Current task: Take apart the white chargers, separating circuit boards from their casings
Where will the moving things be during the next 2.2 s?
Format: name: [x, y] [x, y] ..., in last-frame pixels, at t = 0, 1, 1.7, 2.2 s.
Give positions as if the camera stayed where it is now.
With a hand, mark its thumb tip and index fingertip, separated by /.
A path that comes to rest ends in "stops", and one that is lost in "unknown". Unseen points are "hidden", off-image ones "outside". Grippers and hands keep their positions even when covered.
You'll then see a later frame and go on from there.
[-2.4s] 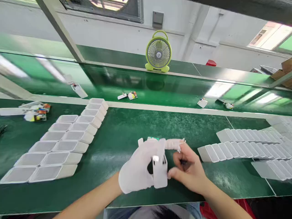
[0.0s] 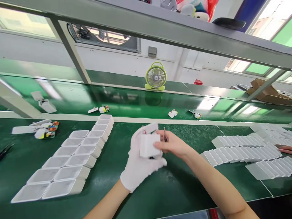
white charger casing: [150, 145] [142, 109] stops
white charger casing: [100, 130] [100, 130] [107, 133] [133, 136]
circuit board with yellow transformer and white plug cap: [172, 114] [165, 123] [168, 131] [168, 131]
circuit board with white plug cap: [197, 116] [197, 116] [186, 110] [180, 108]
left hand: [163, 155]/[144, 128] [121, 133]/[113, 131] [121, 132]/[119, 136] [135, 134]/[127, 126]
right hand: [149, 142]/[153, 141] [164, 123]/[166, 120] [174, 112]/[176, 109] [175, 112]/[176, 109]

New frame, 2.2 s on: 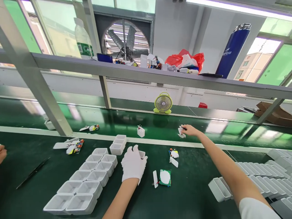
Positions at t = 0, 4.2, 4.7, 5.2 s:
white charger casing: [141, 157] [171, 162] [177, 169] [169, 164]
circuit board with white plug cap: [182, 131] [180, 185] hidden hidden
black metal tweezers: hidden [201, 196] [199, 196] [196, 169]
left hand: [143, 155]/[137, 147] [179, 203]/[175, 173] [179, 191]/[175, 196] unknown
right hand: [180, 134]/[180, 132] [180, 203]/[184, 183] [182, 201]/[189, 193] [193, 169]/[187, 167]

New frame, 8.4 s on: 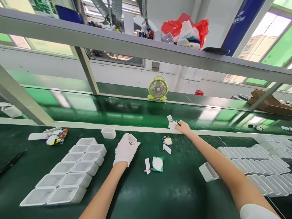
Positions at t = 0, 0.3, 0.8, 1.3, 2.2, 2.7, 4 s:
white charger casing: [173, 125] [163, 125] stops
white charger casing: [132, 141] [133, 140] [137, 141] [142, 143] [160, 165] [163, 175] [162, 186]
circuit board with yellow transformer and white plug cap: [167, 141] [167, 141] [172, 149] [169, 146] [189, 160] [177, 181] [175, 173]
black metal tweezers: [178, 123] [172, 143] hidden hidden hidden [193, 177] [190, 177]
left hand: [137, 141]/[127, 133] [139, 141]/[126, 133] [145, 141]/[136, 134] [150, 144]/[141, 135] [158, 162]/[167, 166] [165, 174]/[168, 171] [171, 188]/[170, 161]
right hand: [173, 126]/[175, 124] [166, 148]/[171, 147] [171, 140]/[176, 139] [163, 146]/[169, 141] [195, 164]/[184, 146] [182, 200]/[181, 177] [174, 184]/[181, 172]

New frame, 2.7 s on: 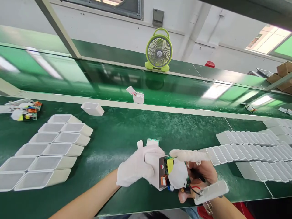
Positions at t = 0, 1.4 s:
white charger casing: [156, 172] [156, 178]
circuit board with yellow transformer and white plug cap: [175, 173] [174, 164]
left hand: [160, 175]/[164, 160] [166, 179]/[168, 147]
right hand: [179, 203]/[181, 170] [171, 181]/[181, 165]

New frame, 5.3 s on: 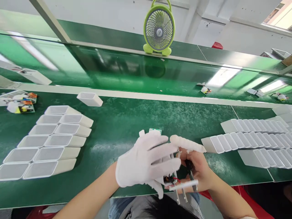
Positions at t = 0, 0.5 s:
white charger casing: [167, 168] [147, 134]
black metal tweezers: [192, 176] [209, 136]
left hand: [175, 172]/[171, 165] [163, 142]/[151, 140]
right hand: [168, 187]/[181, 168] [232, 122]/[204, 128]

